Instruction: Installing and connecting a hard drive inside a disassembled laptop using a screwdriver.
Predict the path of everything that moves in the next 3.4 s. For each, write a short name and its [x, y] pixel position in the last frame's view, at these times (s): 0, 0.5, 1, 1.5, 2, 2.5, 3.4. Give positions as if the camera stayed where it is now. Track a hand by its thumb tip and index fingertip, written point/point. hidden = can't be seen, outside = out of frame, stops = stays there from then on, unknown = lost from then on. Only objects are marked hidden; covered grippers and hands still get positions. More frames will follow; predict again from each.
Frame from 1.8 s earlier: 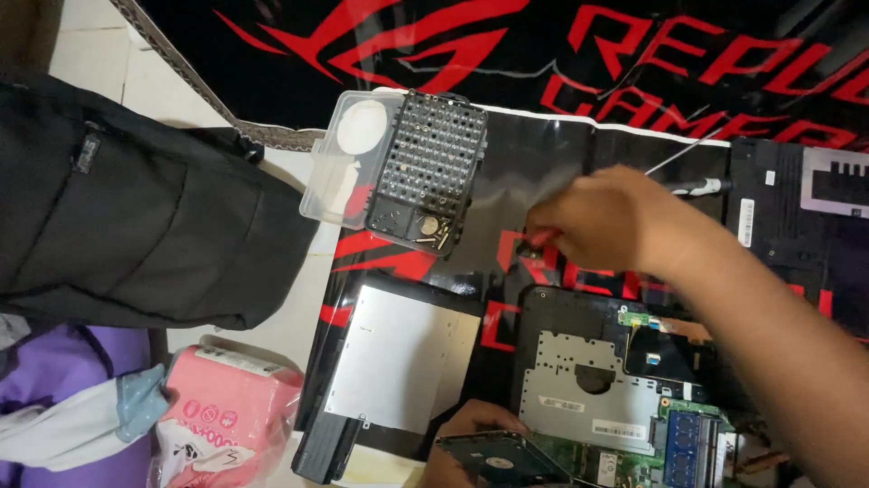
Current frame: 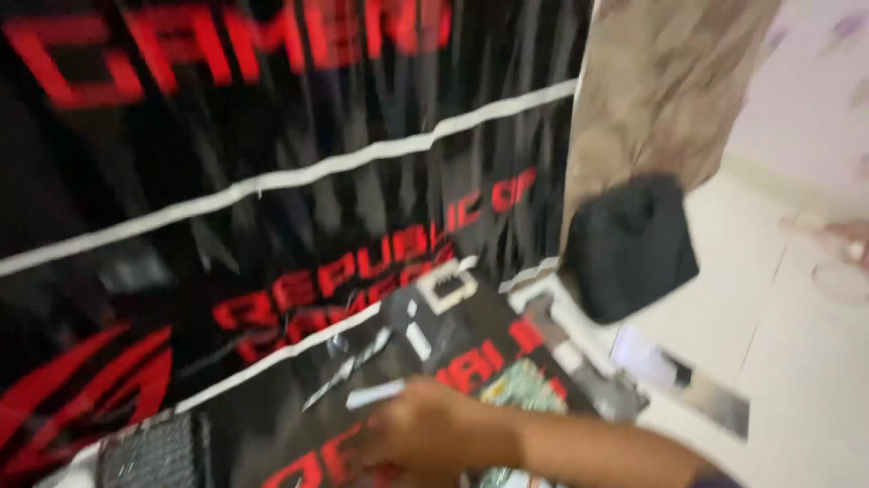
right hand: [365, 475]/[371, 467] [568, 486]/outside outside outside outside outside outside

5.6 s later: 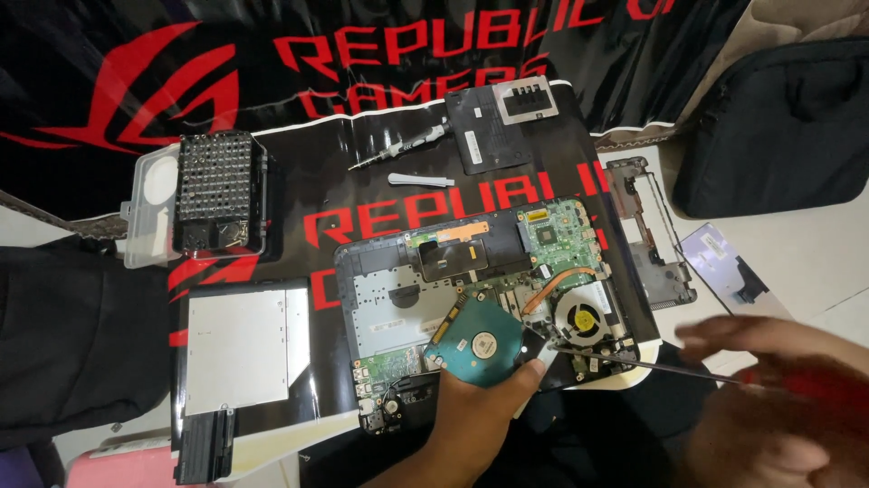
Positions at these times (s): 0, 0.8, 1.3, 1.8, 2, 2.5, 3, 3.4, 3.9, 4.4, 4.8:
teal hard drive with metal bracket: [482, 343] [475, 338] [468, 334] [450, 331] [449, 331] [445, 329] [432, 324] [425, 332] [304, 390] [269, 398] [321, 387]
red-handled screwdriver: [760, 380] [734, 348] [711, 329] [686, 323] [666, 313] [661, 307] [646, 301] [628, 302] [428, 217] [404, 187] [461, 277]
left hand: [537, 362]/[520, 336] [527, 352]/[514, 339] [514, 346]/[490, 334] [497, 339]/[475, 327] [496, 338]/[481, 332] [490, 339]/[467, 325] [477, 330]/[464, 319] [470, 339]/[440, 324] [344, 390]/[311, 343] [198, 431]/[235, 360] [285, 390]/[315, 326]
right hand: [795, 376]/[731, 343] [830, 373]/[758, 305] [761, 327]/[734, 304] [732, 314]/[716, 297] [741, 323]/[705, 272] [676, 279]/[671, 291] [697, 277]/[676, 277] [665, 273]/[657, 281] [357, 234]/[353, 231] [354, 213]/[354, 226] [421, 277]/[418, 277]

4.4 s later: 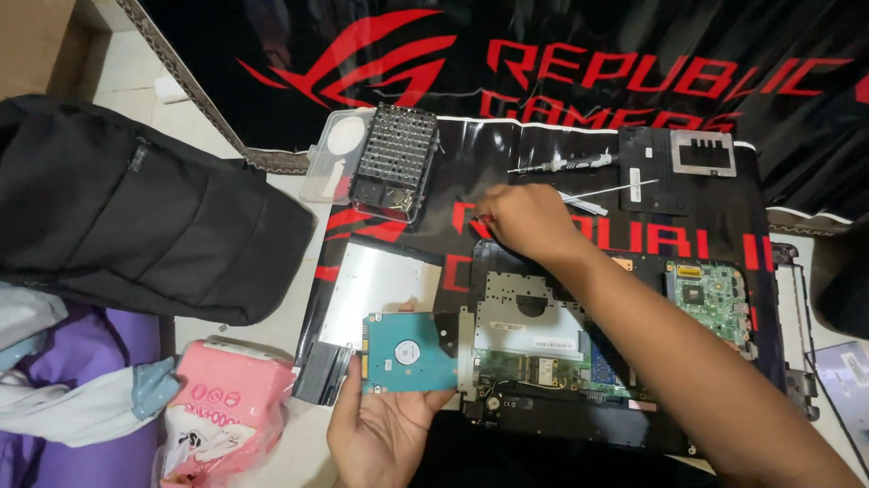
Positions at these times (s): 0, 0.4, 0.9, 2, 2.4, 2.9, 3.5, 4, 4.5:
teal hard drive with metal bracket: [413, 351] [465, 359] [561, 370] [619, 429] [620, 413] [624, 404] [634, 411] [642, 412] [633, 411]
red-handled screwdriver: [557, 202] [636, 304] [773, 467] [720, 476] outside [753, 476] [765, 459] [752, 457] [751, 433]
left hand: [357, 357]/[390, 308] [441, 350]/[466, 302] [596, 394]/[555, 321] [631, 414]/[594, 338] [643, 402]/[595, 327] [660, 404]/[593, 320] [662, 416]/[616, 335] [672, 414]/[639, 342] [667, 403]/[635, 339]
right hand: [500, 212]/[495, 224] [591, 291]/[588, 290] [677, 408]/[660, 399] [649, 442]/[639, 431] [689, 426]/[686, 406] [679, 409]/[674, 402] [685, 406]/[690, 403] [699, 402]/[693, 400] [668, 403]/[677, 402]

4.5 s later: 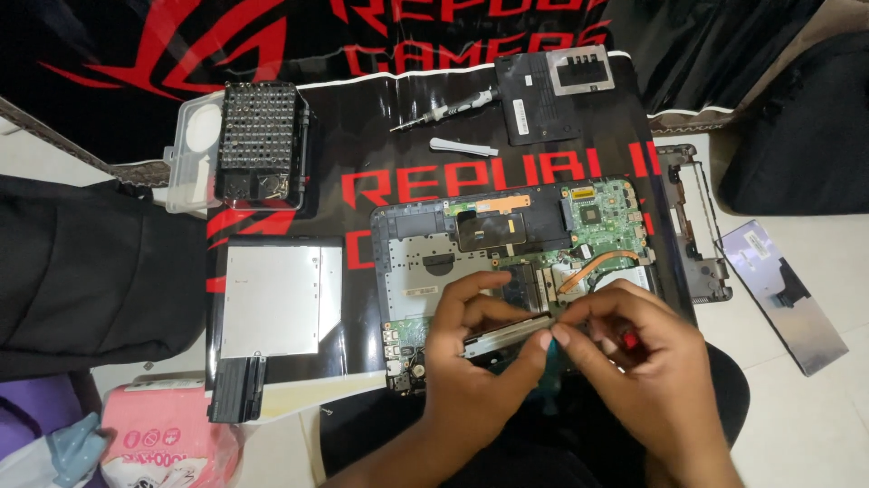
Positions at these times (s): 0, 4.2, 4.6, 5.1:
red-handled screwdriver: [630, 342] [725, 332] [722, 319] [716, 339]
left hand: [545, 335]/[508, 279] [522, 302]/[490, 263] [527, 308]/[492, 265] [520, 310]/[485, 266]
right hand: [557, 332]/[565, 330] [849, 340]/[808, 329] [799, 348]/[841, 326] [830, 352]/[774, 340]

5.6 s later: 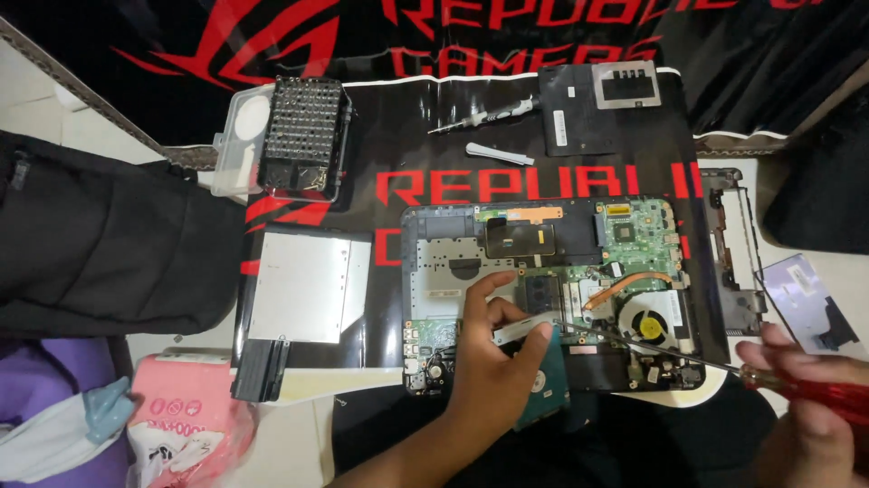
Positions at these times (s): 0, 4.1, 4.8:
teal hard drive with metal bracket: [538, 373] [394, 144] [391, 160]
red-handled screwdriver: [751, 375] hidden [859, 454]
left hand: [542, 326]/[513, 276] [378, 172]/[412, 154] [436, 214]/[453, 191]

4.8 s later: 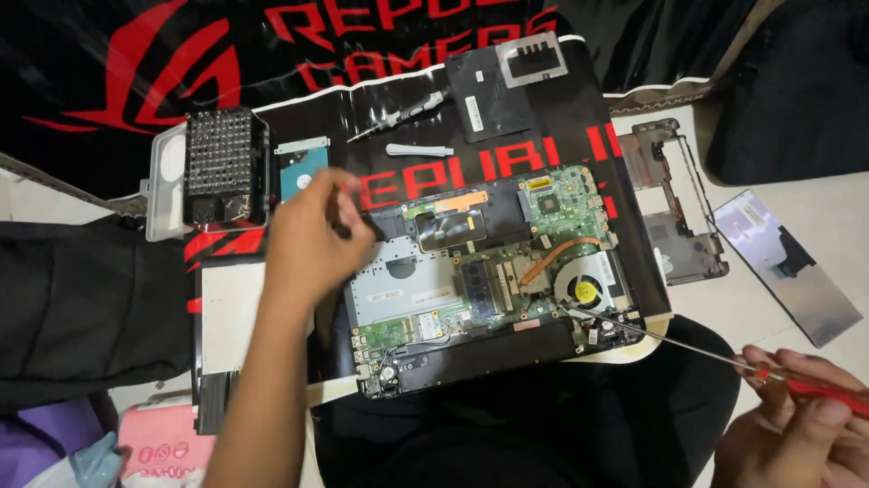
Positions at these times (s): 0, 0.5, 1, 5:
red-handled screwdriver: [763, 373] [636, 436] hidden hidden
left hand: [347, 218]/[359, 193] [400, 355]/[409, 349] [441, 376]/[436, 354] [334, 341]/[329, 326]
right hand: [831, 386]/[800, 361] [657, 439]/[650, 402] [587, 466]/[604, 485] unknown

